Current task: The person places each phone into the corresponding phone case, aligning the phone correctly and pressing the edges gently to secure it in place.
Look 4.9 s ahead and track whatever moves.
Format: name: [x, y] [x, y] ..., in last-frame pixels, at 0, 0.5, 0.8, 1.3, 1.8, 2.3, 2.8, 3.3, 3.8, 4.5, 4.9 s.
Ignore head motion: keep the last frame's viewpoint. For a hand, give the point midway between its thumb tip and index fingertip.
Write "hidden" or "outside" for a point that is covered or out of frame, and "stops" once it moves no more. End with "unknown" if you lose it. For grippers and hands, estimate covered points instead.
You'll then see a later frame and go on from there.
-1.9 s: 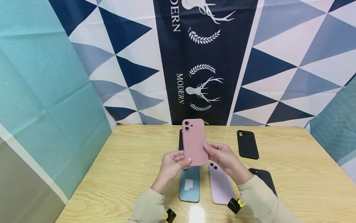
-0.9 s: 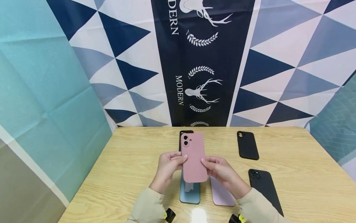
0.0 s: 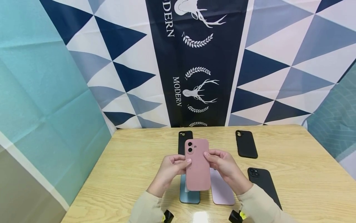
phone in pink case: [197, 165] [196, 166] [193, 168] [196, 174] [196, 176] [194, 177] [191, 173] [191, 173] [193, 160] [191, 155] [193, 154]
left hand: [196, 159] [193, 154] [191, 155] [194, 159] [195, 162] [192, 155] [186, 151] [186, 150] [190, 158] [189, 153] [191, 156]
right hand: [209, 153] [206, 155] [205, 154] [209, 149] [209, 151] [206, 154] [202, 166] [202, 177] [204, 166] stops

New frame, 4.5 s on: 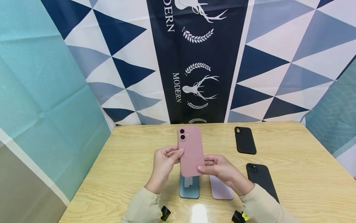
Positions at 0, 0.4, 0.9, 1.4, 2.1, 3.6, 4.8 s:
phone in pink case: [191, 151] [193, 151] [195, 147] [195, 146] [216, 140] stops
left hand: [189, 149] [191, 152] [195, 158] [194, 158] [193, 177] [200, 185] [200, 181]
right hand: [202, 164] [204, 163] [205, 160] [206, 158] [225, 147] [244, 138] [248, 140]

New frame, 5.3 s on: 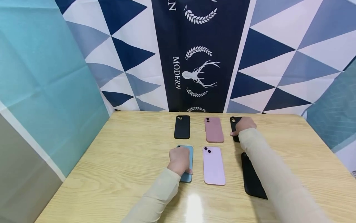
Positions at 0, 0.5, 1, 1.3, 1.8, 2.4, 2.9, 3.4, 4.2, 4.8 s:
blue phone: [185, 163] [185, 163] [185, 163] [185, 163] [185, 163] [185, 163] [184, 162] [186, 163] [175, 161] [171, 161]
left hand: [194, 166] [194, 167] [195, 165] [195, 167] [195, 167] [194, 167] [195, 165] [193, 163] [182, 159] [172, 157]
right hand: [243, 130] [243, 130] [245, 129] [244, 130] [244, 130] [244, 129] [244, 129] [245, 130] [255, 136] [255, 134]

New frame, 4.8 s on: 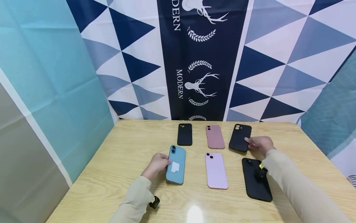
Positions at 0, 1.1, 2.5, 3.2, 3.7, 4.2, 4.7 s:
blue phone: [176, 164] [177, 161] [190, 151] [193, 149] [195, 148] [198, 150] [199, 150]
black phone case: [240, 138] [219, 145] [203, 150] [199, 150] [201, 147] [200, 150] [199, 150]
left hand: [176, 161] [176, 158] [192, 148] [193, 147] [195, 146] [195, 148] [197, 148]
right hand: [253, 140] [232, 146] [216, 151] [213, 148] stops

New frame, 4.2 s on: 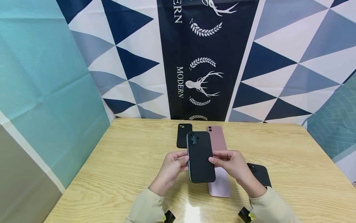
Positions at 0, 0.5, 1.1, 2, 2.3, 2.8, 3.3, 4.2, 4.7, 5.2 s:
blue phone: [200, 157] [201, 157] [197, 152] [201, 142] [197, 144] [202, 152] [196, 168] [200, 176] [196, 180] [194, 184]
black phone case: [201, 157] [201, 157] [197, 152] [201, 142] [197, 144] [202, 152] [196, 168] [200, 176] [196, 180] [194, 184]
left hand: [196, 154] [198, 155] [194, 151] [200, 159] [197, 161] [200, 170] [196, 162] [199, 169] [193, 162] [194, 165]
right hand: [216, 156] [216, 156] [211, 167] [213, 160] [210, 163] [214, 155] [210, 166] [214, 165] [209, 167] [207, 160]

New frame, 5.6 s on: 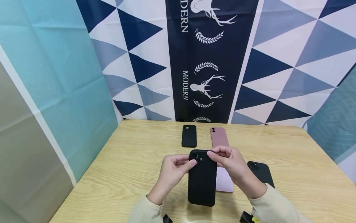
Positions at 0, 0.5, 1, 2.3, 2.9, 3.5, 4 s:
blue phone: [202, 177] [203, 180] [202, 183] [199, 177] [200, 167] [197, 164] [201, 159]
black phone case: [202, 177] [203, 180] [202, 183] [199, 177] [200, 167] [197, 164] [201, 159]
left hand: [201, 160] [199, 156] [198, 159] [192, 154] [197, 164] [194, 159] [202, 167]
right hand: [214, 155] [212, 157] [211, 159] [213, 165] [214, 156] [211, 166] [214, 160]

